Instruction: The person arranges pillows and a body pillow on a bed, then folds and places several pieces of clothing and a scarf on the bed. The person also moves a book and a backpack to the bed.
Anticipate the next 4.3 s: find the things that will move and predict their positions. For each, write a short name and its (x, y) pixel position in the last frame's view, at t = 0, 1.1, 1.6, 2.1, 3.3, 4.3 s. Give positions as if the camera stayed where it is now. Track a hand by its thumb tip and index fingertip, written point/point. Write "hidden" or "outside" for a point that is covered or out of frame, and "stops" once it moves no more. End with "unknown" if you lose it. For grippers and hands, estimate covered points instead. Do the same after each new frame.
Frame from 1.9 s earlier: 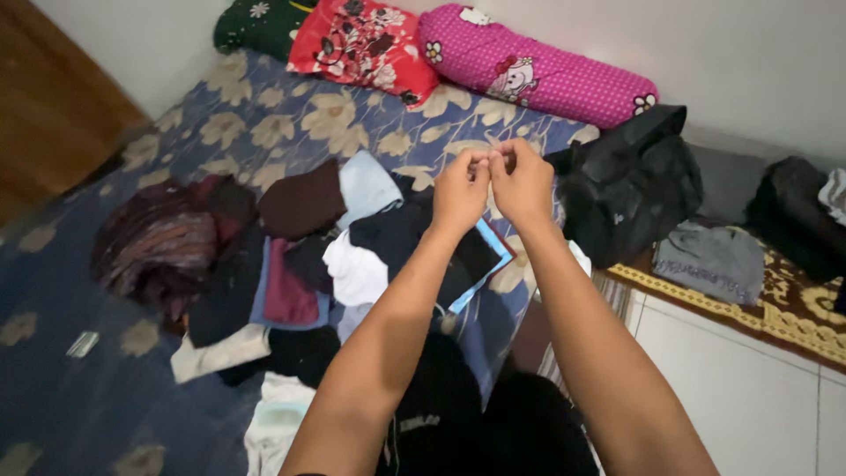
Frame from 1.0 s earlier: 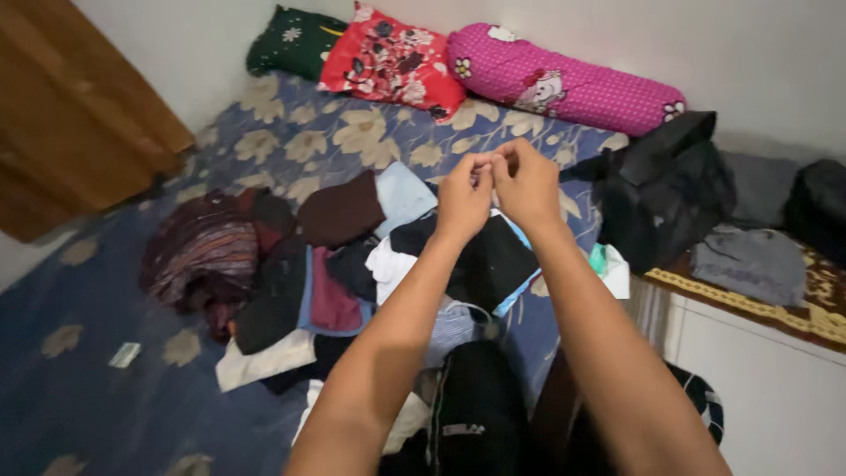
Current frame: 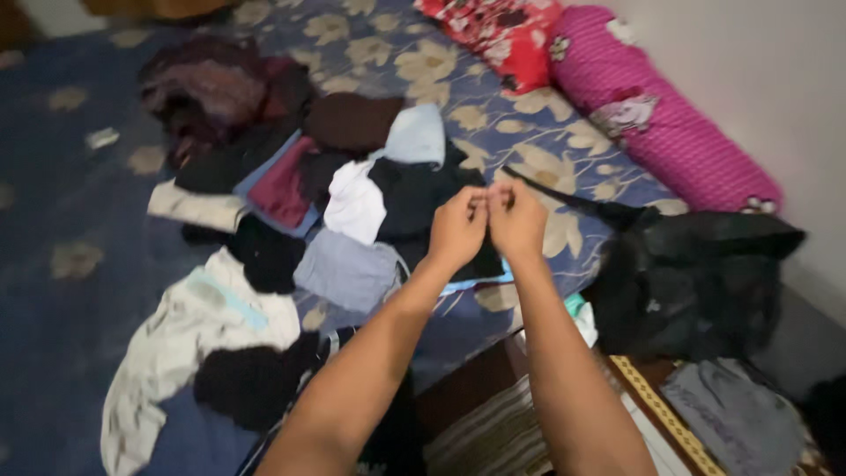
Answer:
light blue comb: (227, 297) (227, 297) (227, 297) (243, 301) (625, 169) (773, 448)
left hand: (487, 198)/(488, 192) (365, 166)/(364, 159) (252, 255)/(245, 243) (246, 305)/(202, 298) (592, 188)/(596, 188) (711, 405)/(712, 401)
right hand: (492, 189)/(496, 189) (385, 174)/(386, 163) (306, 186)/(304, 178) (242, 312)/(247, 304) (606, 184)/(604, 188) (779, 454)/(774, 450)

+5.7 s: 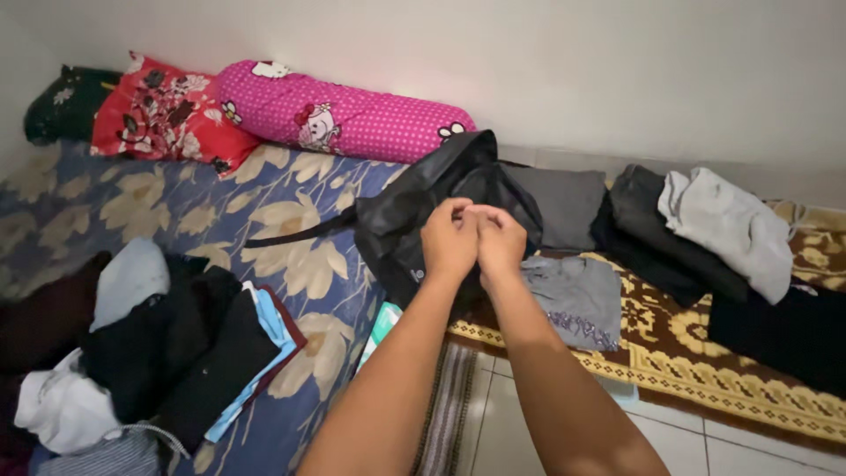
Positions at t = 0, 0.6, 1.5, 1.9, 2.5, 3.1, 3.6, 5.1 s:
black backpack: (443, 212) (436, 224) (444, 230) (435, 235) (464, 131) (460, 182) (474, 211) (367, 101)
left hand: (470, 208)/(467, 202) (456, 196)/(453, 184) (435, 198)/(436, 187) (405, 202)/(394, 201) (389, 147)/(377, 148) (391, 185)/(393, 172) (422, 198)/(406, 163) (259, 61)/(238, 50)
right hand: (478, 212)/(471, 209) (462, 205)/(464, 203) (489, 234)/(519, 261) (471, 240)/(471, 253) (490, 153)/(510, 145) (501, 188)/(512, 167) (491, 194)/(507, 173) (339, 60)/(360, 59)

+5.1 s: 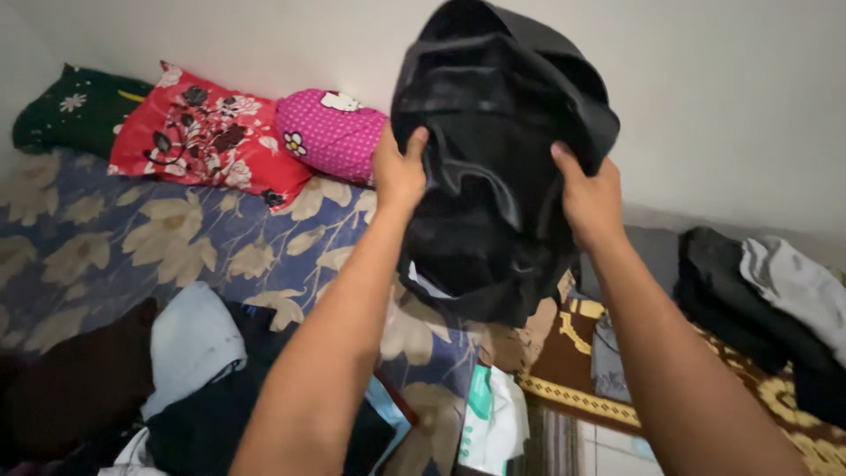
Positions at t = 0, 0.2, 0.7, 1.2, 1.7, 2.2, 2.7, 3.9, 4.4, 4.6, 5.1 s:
black backpack: (496, 165) (451, 144) (361, 149) (343, 149) (347, 144) (339, 142) stops
folded black garment: (211, 420) (211, 420) (211, 420) (211, 420) (211, 420) (211, 420) (211, 420) (211, 420) (211, 420) (246, 389) outside
left hand: (423, 127)/(393, 111) (365, 98)/(348, 82) (287, 106)/(277, 101) (277, 123)/(257, 120) (296, 148)/(274, 142) (346, 152)/(347, 153) (333, 197)/(334, 191) (276, 287)/(274, 279) (238, 414)/(205, 413) (265, 441)/(240, 419) (134, 471)/(119, 468)
right hand: (557, 148)/(561, 144) (505, 112)/(508, 113) (385, 110)/(391, 112) (352, 117)/(379, 105) (373, 140)/(390, 128) (359, 156)/(360, 159) (340, 192)/(343, 192) (334, 266)/(331, 268) (260, 334)/(257, 333) (245, 345)/(243, 342) (240, 364)/(236, 361)

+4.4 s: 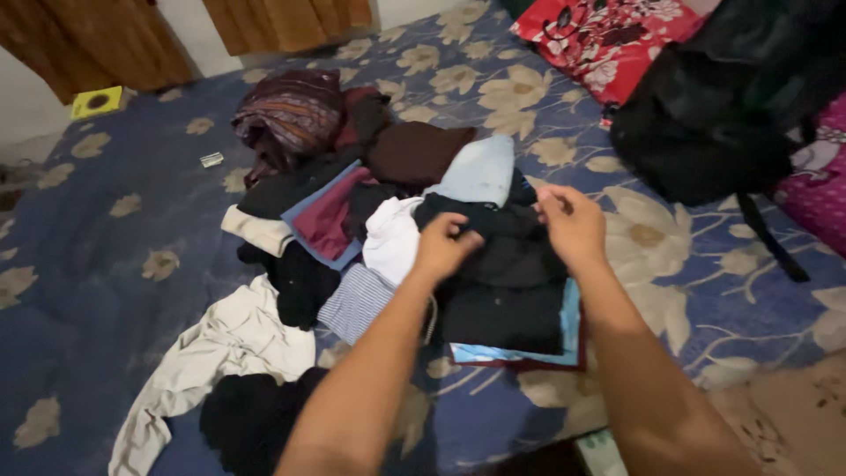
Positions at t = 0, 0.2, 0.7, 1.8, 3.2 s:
folded black garment: (486, 241) (468, 239) (376, 210) (344, 210) (344, 210)
black shorts with white patch: (505, 307) (505, 307) (505, 307) (487, 209) (517, 277)
left hand: (479, 237)/(463, 219) (472, 274)/(470, 246) (413, 213)/(409, 204) (438, 143)/(437, 124) (505, 247)/(502, 227)
right hand: (542, 194)/(539, 193) (524, 195)/(523, 193) (506, 207)/(505, 204) (526, 151)/(530, 134) (526, 280)/(547, 254)

